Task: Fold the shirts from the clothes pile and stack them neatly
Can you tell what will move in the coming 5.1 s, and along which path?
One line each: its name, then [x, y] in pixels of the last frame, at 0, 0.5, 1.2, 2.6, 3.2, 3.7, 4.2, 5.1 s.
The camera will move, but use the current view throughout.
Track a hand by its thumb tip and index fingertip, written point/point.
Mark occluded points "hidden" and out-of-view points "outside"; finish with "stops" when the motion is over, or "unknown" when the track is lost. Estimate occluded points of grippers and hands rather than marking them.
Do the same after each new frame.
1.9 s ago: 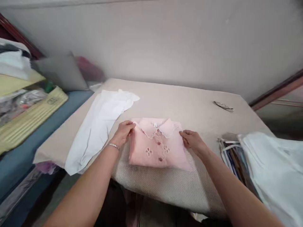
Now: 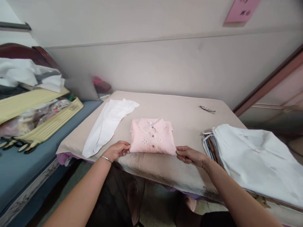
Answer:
pink blouse with lace collar: [152, 137] [153, 136] [153, 138] [152, 138] [152, 138] [152, 139] [166, 146] [252, 160]
left hand: [133, 148]/[130, 147] [135, 145]/[130, 145] [134, 144]/[129, 147] [149, 130]/[147, 122] [147, 135]/[143, 128] [135, 127]/[133, 128] [152, 130]/[150, 129] unknown
right hand: [175, 152]/[179, 155] [172, 147]/[178, 153] [171, 145]/[179, 152] [152, 129]/[157, 122] [155, 144]/[160, 134] [169, 132]/[169, 133] [193, 135]/[190, 135] outside

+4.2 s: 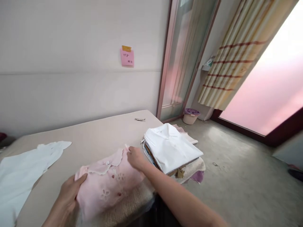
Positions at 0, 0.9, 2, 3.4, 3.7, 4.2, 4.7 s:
pink blouse with lace collar: [112, 182] [171, 147] [163, 147] stops
white long-sleeved band-collar shirt: [21, 177] [21, 177] [21, 177] [21, 177] outside [36, 201] [49, 188]
right hand: [131, 154]/[129, 155] [184, 131]/[184, 133] [169, 134]/[170, 129] [127, 170]/[131, 169] [128, 169]/[131, 168] [125, 169]/[129, 169] [121, 172]/[125, 172]

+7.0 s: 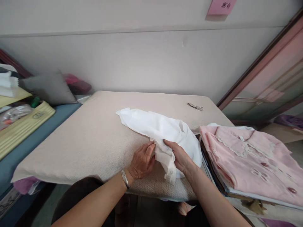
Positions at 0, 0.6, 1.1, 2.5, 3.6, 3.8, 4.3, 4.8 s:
white long-sleeved band-collar shirt: [166, 136] [162, 139] [157, 139] [147, 136] hidden hidden [138, 189] [126, 79]
left hand: [155, 156]/[158, 144] [137, 139]/[139, 127] [119, 131]/[121, 121] [108, 127]/[109, 125] unknown
right hand: [163, 140]/[158, 142] [159, 161]/[156, 163] [154, 154]/[153, 161] [150, 161]/[148, 161] unknown

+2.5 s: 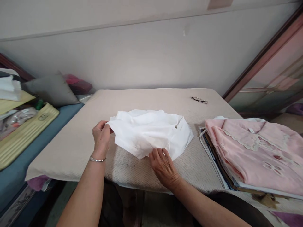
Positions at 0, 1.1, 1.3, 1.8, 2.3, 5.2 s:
white long-sleeved band-collar shirt: [151, 132] hidden hidden outside [112, 66] [140, 130]

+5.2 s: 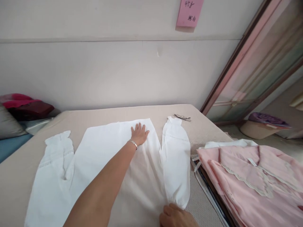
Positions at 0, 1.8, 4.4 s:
white long-sleeved band-collar shirt: [116, 170] [115, 167] [125, 187]
left hand: [149, 131]/[145, 126] outside/[65, 203] outside
right hand: [165, 226]/outside [85, 148]/[88, 146] [131, 124]/[132, 124]

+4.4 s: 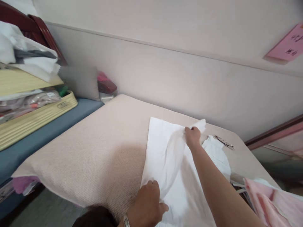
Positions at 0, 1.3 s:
left hand: [166, 206]/[159, 191] [152, 199]/[154, 199]
right hand: [183, 127]/[183, 127] [160, 131]/[162, 129]

